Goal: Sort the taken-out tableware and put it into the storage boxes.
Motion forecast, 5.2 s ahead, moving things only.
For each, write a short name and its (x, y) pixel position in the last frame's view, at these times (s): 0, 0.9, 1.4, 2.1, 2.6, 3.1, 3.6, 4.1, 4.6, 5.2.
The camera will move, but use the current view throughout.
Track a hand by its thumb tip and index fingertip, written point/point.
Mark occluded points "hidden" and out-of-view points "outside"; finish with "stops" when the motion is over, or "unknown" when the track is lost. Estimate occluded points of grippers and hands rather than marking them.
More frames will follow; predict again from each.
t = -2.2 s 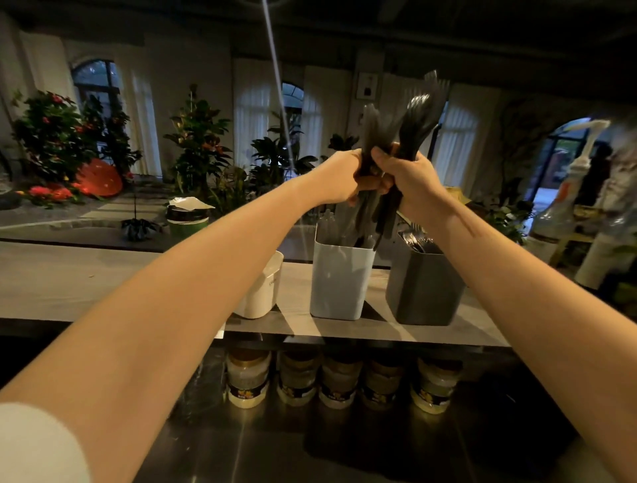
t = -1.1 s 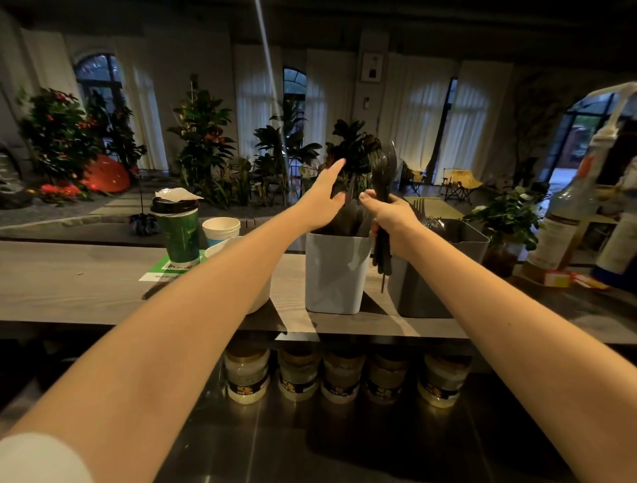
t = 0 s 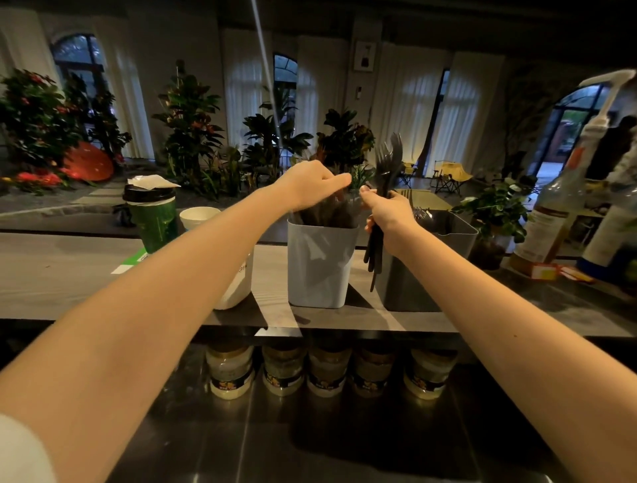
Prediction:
bunch of black plastic forks: (382, 199) (476, 242) (516, 343) (415, 324) (419, 324) (499, 226) (501, 141) (449, 213) (443, 209) (452, 218)
left hand: (349, 179)/(323, 203) (379, 256)/(409, 260) (481, 309)/(504, 332) (429, 294)/(465, 309) (434, 287)/(454, 309) (496, 217)/(506, 226) (502, 143)/(516, 141) (468, 225)/(454, 213) (452, 200)/(427, 192) (457, 204)/(450, 198)
right hand: (362, 187)/(364, 197) (444, 206)/(453, 213) (467, 353)/(458, 361) (429, 385)/(461, 332) (511, 340)/(466, 326) (507, 201)/(500, 183) (509, 126)/(520, 105) (456, 214)/(454, 209) (479, 199)/(468, 190) (488, 201)/(468, 200)

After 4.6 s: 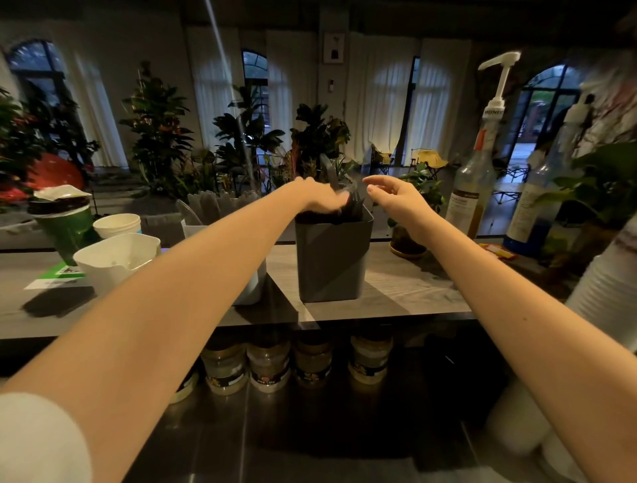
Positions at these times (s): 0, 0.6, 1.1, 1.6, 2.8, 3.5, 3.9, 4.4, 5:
left hand: (349, 190)/(334, 183) (343, 193)/(346, 187) (358, 360)/(375, 372) outside outside outside outside outside outside
right hand: (367, 187)/(363, 179) (369, 189)/(357, 189) (378, 366)/(365, 385) outside outside outside outside outside outside

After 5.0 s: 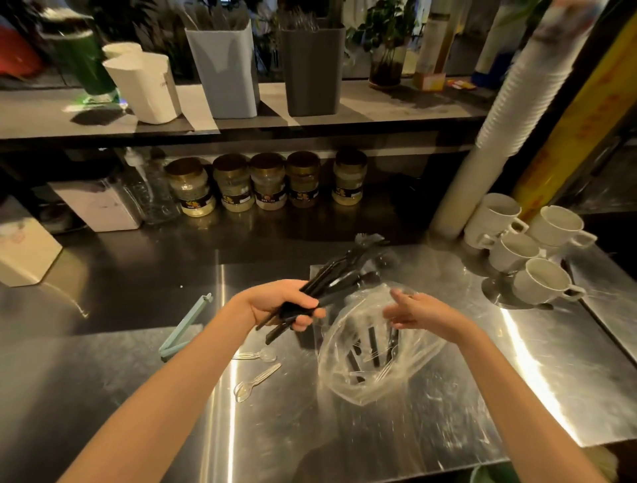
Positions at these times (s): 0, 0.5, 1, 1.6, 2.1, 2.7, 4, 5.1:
bunch of black plastic forks: (320, 287) (357, 273) (360, 274) (357, 273) (358, 277) (355, 278) (335, 272) (328, 275)
black plastic knife: hidden (344, 265) (330, 270) (318, 268) (323, 271) (330, 289) hidden hidden
left hand: (325, 307)/(331, 299) (365, 297)/(367, 273) (333, 273)/(344, 282) (323, 274)/(331, 289) (331, 283)/(332, 293) (334, 292)/(343, 291) (342, 253)/(347, 250) (317, 262)/(321, 265)
right hand: (388, 292)/(380, 315) (342, 269)/(334, 268) (351, 270)/(341, 274) (352, 272)/(337, 266) (355, 276)/(343, 270) (343, 274)/(343, 266) (329, 278)/(321, 274) (336, 275)/(321, 277)

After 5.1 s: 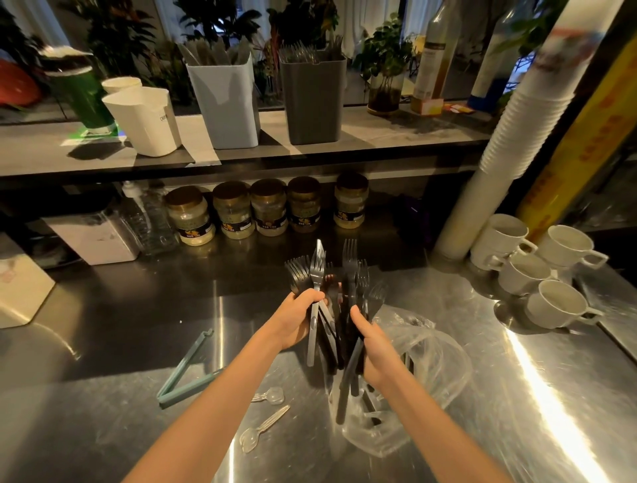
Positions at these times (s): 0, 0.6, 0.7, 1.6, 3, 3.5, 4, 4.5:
bunch of black plastic forks: (340, 314) (336, 313) (337, 313) (340, 311) (367, 297) (388, 295) (391, 277) (366, 274)
black plastic knife: hidden hidden hidden hidden (359, 272) (294, 271) (318, 286) (308, 272)
left hand: (326, 296)/(332, 302) (321, 300)/(333, 286) (326, 301)/(336, 296) (346, 285)/(342, 280) (358, 279)/(355, 282) (302, 266)/(313, 277) (342, 277)/(354, 271) (323, 251)/(334, 256)
right hand: (348, 310)/(331, 312) (342, 319)/(327, 314) (337, 319)/(328, 312) (330, 312)/(329, 301) (334, 304)/(336, 289) (369, 283)/(369, 276) (363, 271)/(371, 258) (349, 287)/(354, 276)

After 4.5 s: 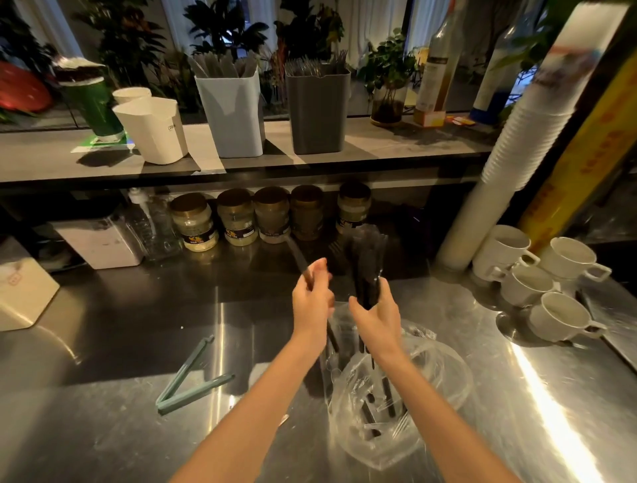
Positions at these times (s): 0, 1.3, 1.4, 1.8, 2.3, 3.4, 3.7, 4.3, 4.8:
bunch of black plastic forks: (367, 284) (339, 293) (337, 290) (320, 250) (326, 260) (311, 213) (317, 175) (344, 2) (338, 8)
black plastic knife: (310, 281) (322, 268) (320, 266) (293, 230) hidden (293, 220) (292, 188) (315, 16) (315, 19)
left hand: (325, 261)/(335, 266) (364, 277)/(348, 256) (357, 273)/(343, 252) (337, 240)/(310, 210) (343, 255)/(326, 232) (329, 197)/(314, 188) (337, 153)/(326, 145) (342, 2)/outside (336, 13)/outside
right hand: (350, 297)/(355, 285) (323, 328)/(326, 318) (316, 326)/(322, 317) (361, 295)/(332, 296) (349, 288)/(328, 298) (294, 244)/(296, 221) (305, 193)/(295, 187) (330, 39)/(324, 29) (325, 42)/(319, 27)

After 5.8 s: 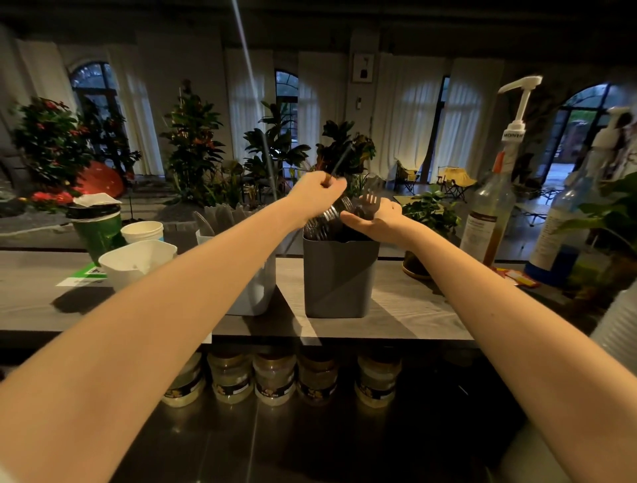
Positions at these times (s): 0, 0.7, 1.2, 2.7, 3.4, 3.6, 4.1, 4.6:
bunch of black plastic forks: (350, 215) (370, 216) (343, 224) stops
black plastic knife: (331, 177) (349, 205) (315, 161) (240, 217) hidden hidden hidden hidden
left hand: (344, 178)/(338, 191) (367, 212)/(352, 215) (327, 166)/(331, 195) (224, 206)/(217, 207) outside outside outside outside
right hand: (330, 207)/(359, 206) (361, 237)/(376, 190) (321, 153)/(319, 150) (260, 193)/(265, 190) outside outside outside outside

